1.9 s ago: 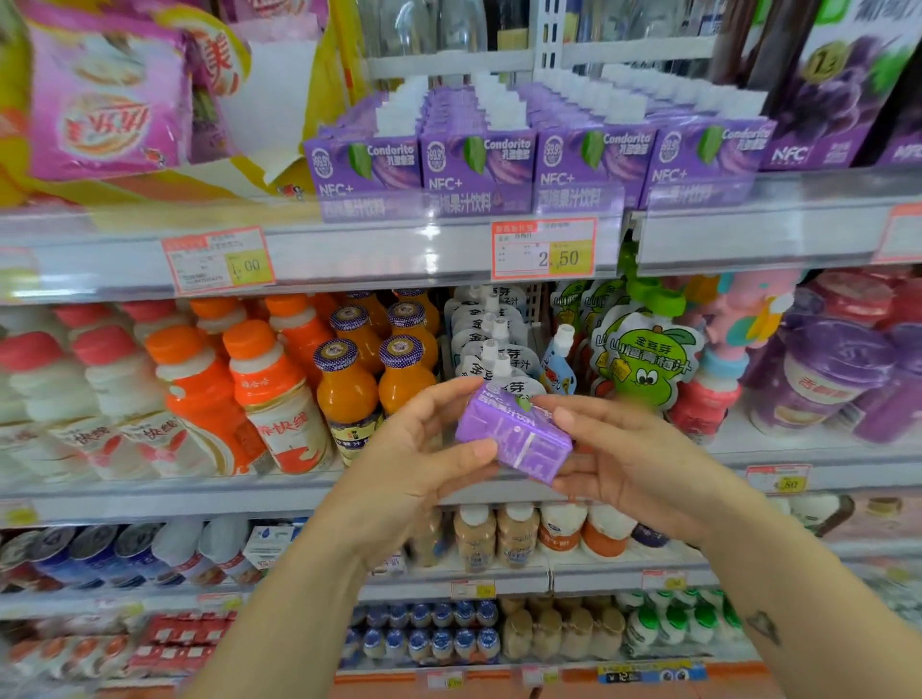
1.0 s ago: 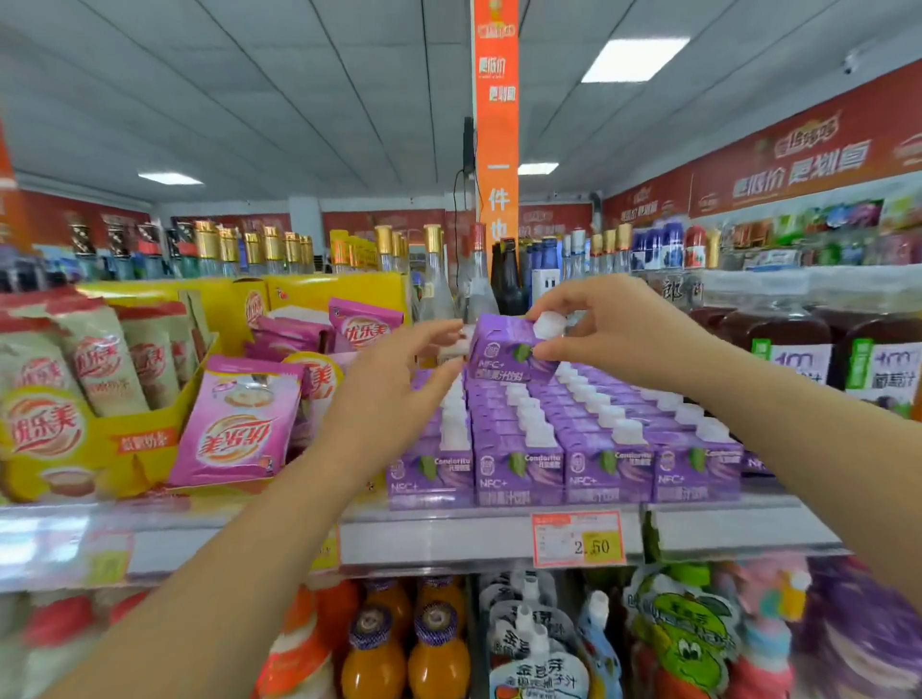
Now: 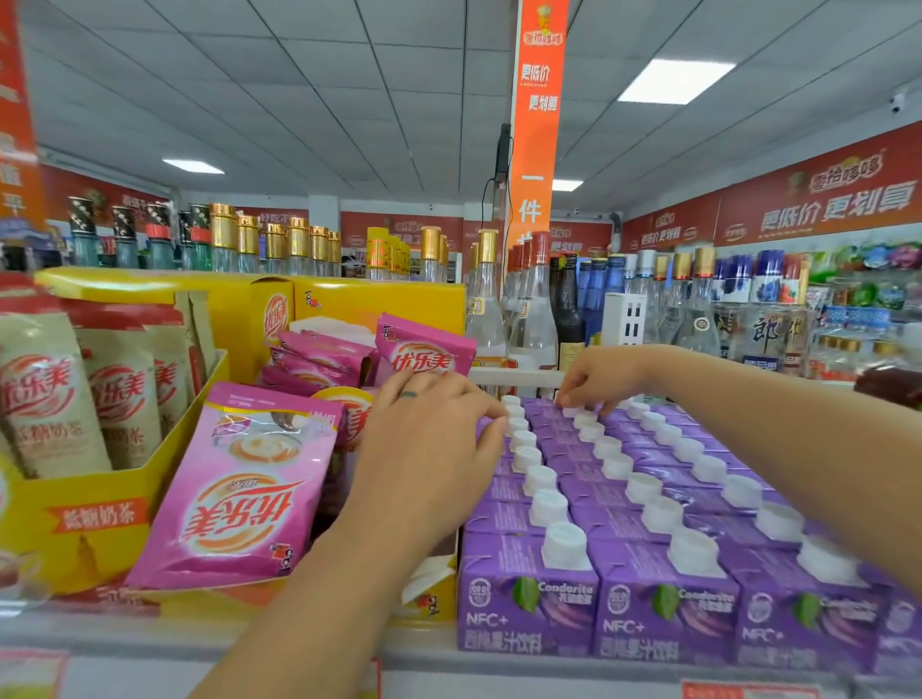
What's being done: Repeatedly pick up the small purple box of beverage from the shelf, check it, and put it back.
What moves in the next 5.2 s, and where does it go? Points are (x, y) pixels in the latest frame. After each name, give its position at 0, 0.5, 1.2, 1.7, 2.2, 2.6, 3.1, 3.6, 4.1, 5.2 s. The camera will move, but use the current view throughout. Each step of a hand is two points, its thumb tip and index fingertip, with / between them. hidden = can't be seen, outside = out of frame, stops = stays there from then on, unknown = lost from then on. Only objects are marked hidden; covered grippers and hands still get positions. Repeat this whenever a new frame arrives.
small purple juice carton: hidden (555, 401) (604, 380) outside outside outside outside outside outside outside
left hand: (511, 398)/(512, 394) (510, 397)/(514, 386) (539, 428)/(535, 373) outside/(859, 647) outside outside outside outside outside outside
right hand: (562, 397)/(560, 405) (549, 394)/(561, 389) (645, 351)/(613, 343) outside outside outside outside outside outside outside

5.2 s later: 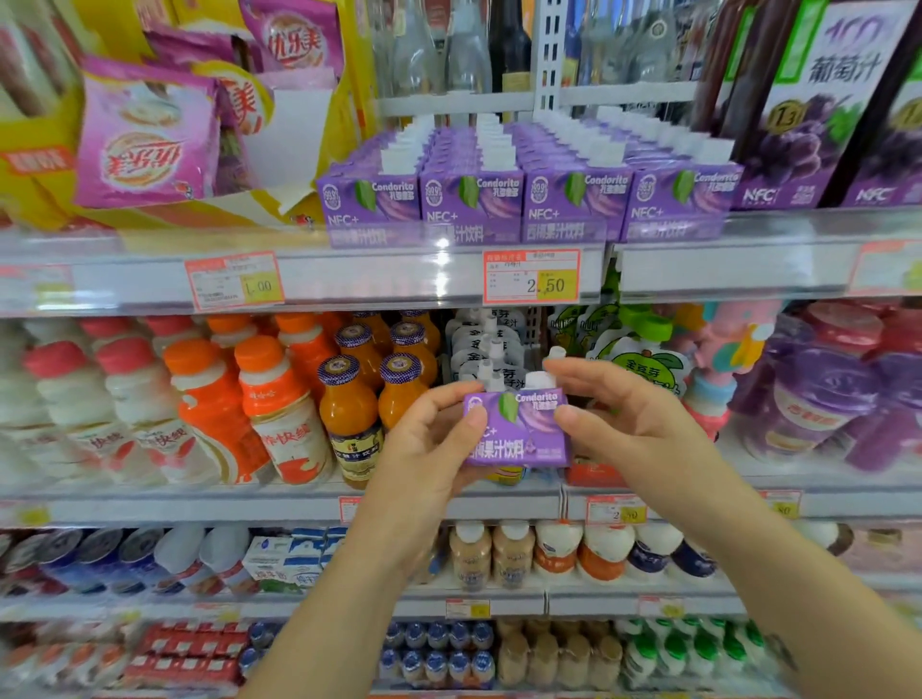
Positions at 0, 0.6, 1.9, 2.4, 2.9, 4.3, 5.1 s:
small purple juice carton: (517, 427) (475, 97) (465, 117) (469, 129) hidden hidden hidden
small purple juice carton: (575, 203) (575, 203) (575, 203) (575, 203) (575, 203) (645, 379) (638, 531)
left hand: (487, 413)/(490, 385) (461, 135)/outside (386, 82)/(388, 136) (384, 84)/(388, 135) (429, 76)/(436, 85) (651, 388)/(642, 327) (631, 544)/(599, 506)
right hand: (559, 415)/(538, 371) (519, 158)/(502, 82) (469, 107)/(461, 98) (488, 96)/(472, 118) (524, 73)/(506, 77) (658, 404)/(640, 352) (675, 549)/(639, 486)

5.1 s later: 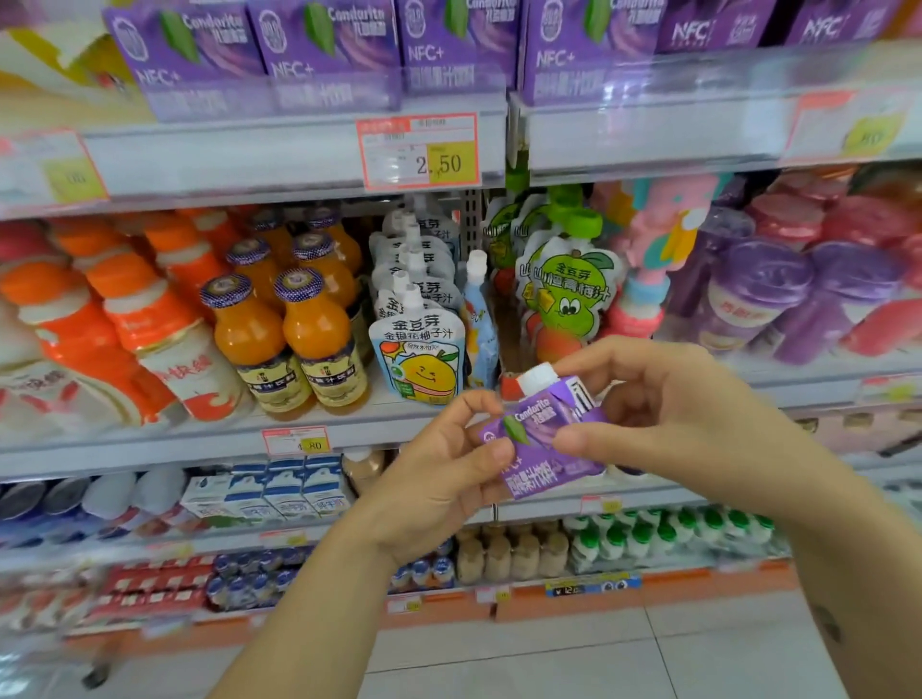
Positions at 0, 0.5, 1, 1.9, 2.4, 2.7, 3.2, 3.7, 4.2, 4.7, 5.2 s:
small purple juice carton: (545, 437) (547, 422) (536, 395) (500, 416) (497, 398) (483, 406) (463, 319) outside outside (462, 46) (463, 48)
small purple juice carton: (458, 43) (458, 43) (458, 43) (458, 43) (458, 43) (458, 43) (458, 43) hidden hidden hidden (473, 20)
left hand: (528, 449)/(513, 415) (522, 406)/(555, 411) (474, 381)/(490, 357) (462, 383)/(502, 388) (474, 415)/(484, 361) (477, 402)/(483, 372) (415, 288)/(473, 292) outside outside outside outside
right hand: (564, 450)/(541, 389) (554, 363)/(574, 398) (539, 377)/(525, 387) (526, 439)/(514, 381) (537, 410)/(520, 364) (507, 424)/(490, 377) (496, 338)/(440, 247) outside outside outside outside

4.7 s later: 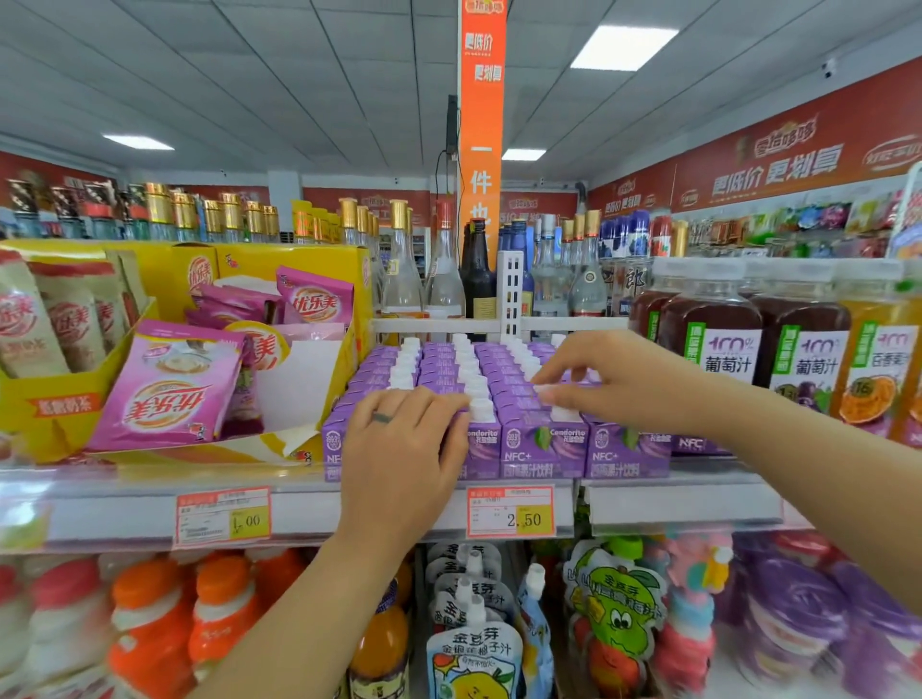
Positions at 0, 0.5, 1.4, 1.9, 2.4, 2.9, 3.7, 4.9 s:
small purple juice carton: hidden (539, 412) (565, 677) outside outside outside outside outside
left hand: (460, 407)/(458, 402) (462, 407)/(459, 401) outside/(553, 645) outside outside outside outside outside
right hand: (532, 389)/(524, 385) (528, 379)/(544, 387) (592, 670)/(589, 595) outside outside outside outside outside

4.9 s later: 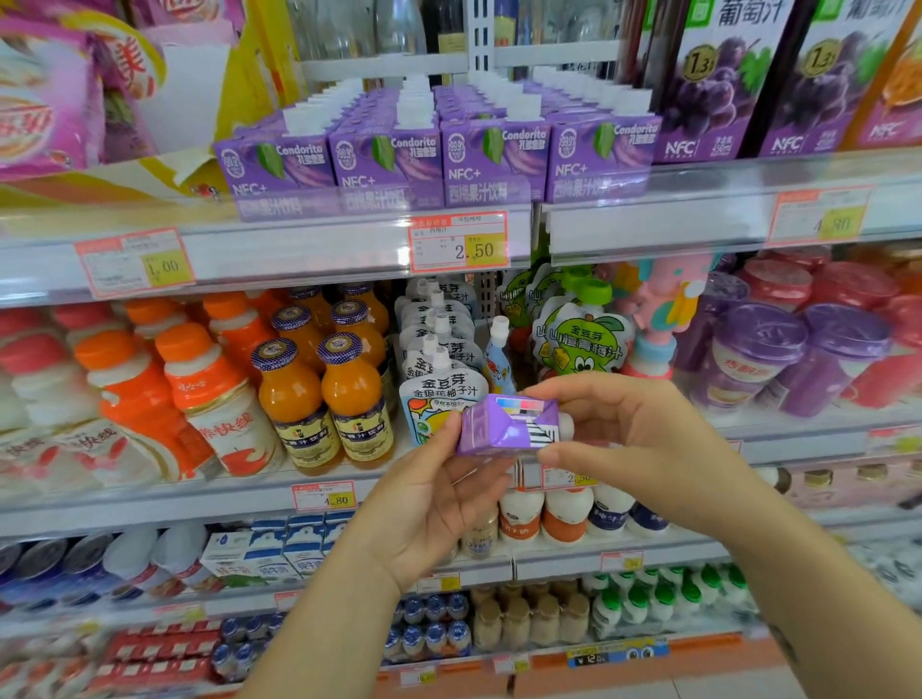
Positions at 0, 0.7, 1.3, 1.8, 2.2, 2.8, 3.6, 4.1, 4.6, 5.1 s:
small purple juice carton: (511, 425) (507, 157) (485, 35) (481, 84) (487, 110) (493, 121) stops
small purple juice carton: hidden hidden hidden hidden hidden (494, 116) (489, 215) (506, 464) (519, 472) (517, 479)
left hand: (464, 414)/(498, 415) (463, 127)/(470, 78) (378, 39)/(400, 5) (391, 77)/(406, 87) (390, 75)/(405, 89) (390, 74)/(408, 87) (453, 184)/(465, 120) (504, 477)/(477, 408) (517, 484)/(509, 454) (498, 463)/(524, 468)
right hand: (536, 456)/(523, 399) (582, 103)/(524, 126) (503, 7)/outside (490, 63)/(463, 28) (498, 91)/(486, 91) (477, 89)/(496, 99) (535, 178)/(531, 153) (548, 497)/(532, 432) (535, 499)/(518, 441) (533, 479)/(528, 452)

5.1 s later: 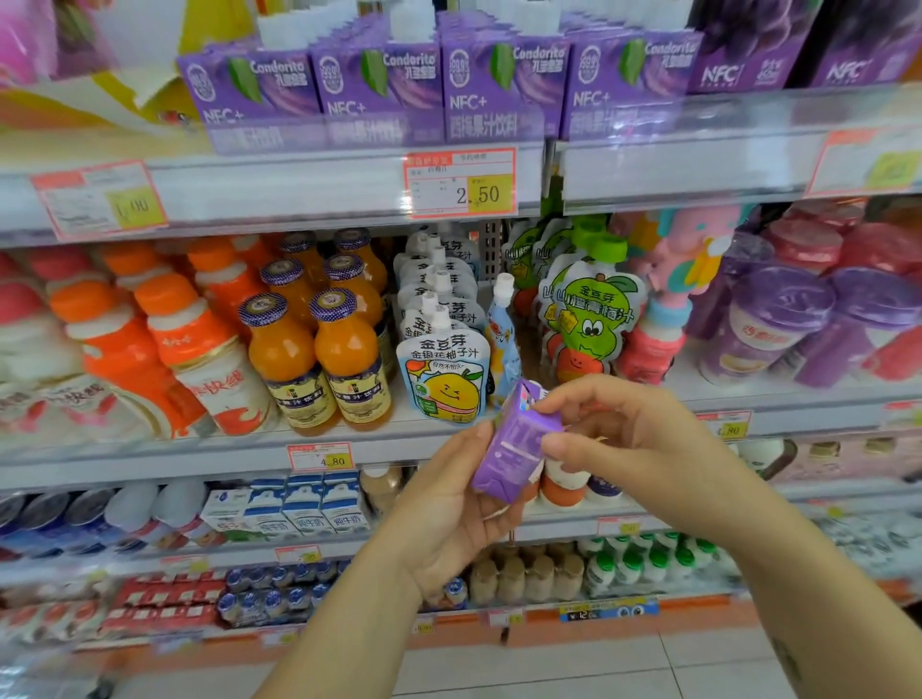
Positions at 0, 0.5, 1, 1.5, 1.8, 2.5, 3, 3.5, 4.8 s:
small purple juice carton: (517, 444) (532, 429) (545, 434) (528, 394) (505, 232) outside outside (495, 35) (495, 35)
small purple juice carton: hidden hidden hidden hidden hidden hidden hidden (491, 33) (481, 285)
left hand: (497, 427)/(524, 432) (492, 406)/(504, 381) (511, 422)/(516, 386) (502, 376)/(508, 352) (508, 274)/(485, 165) outside outside/(401, 30) outside/(401, 28) (493, 301)/(483, 229)
right hand: (534, 444)/(530, 416) (557, 420)/(522, 407) (574, 435)/(508, 427) (534, 376)/(564, 356) (548, 259)/(529, 165) outside outside outside (526, 232)/(518, 193)

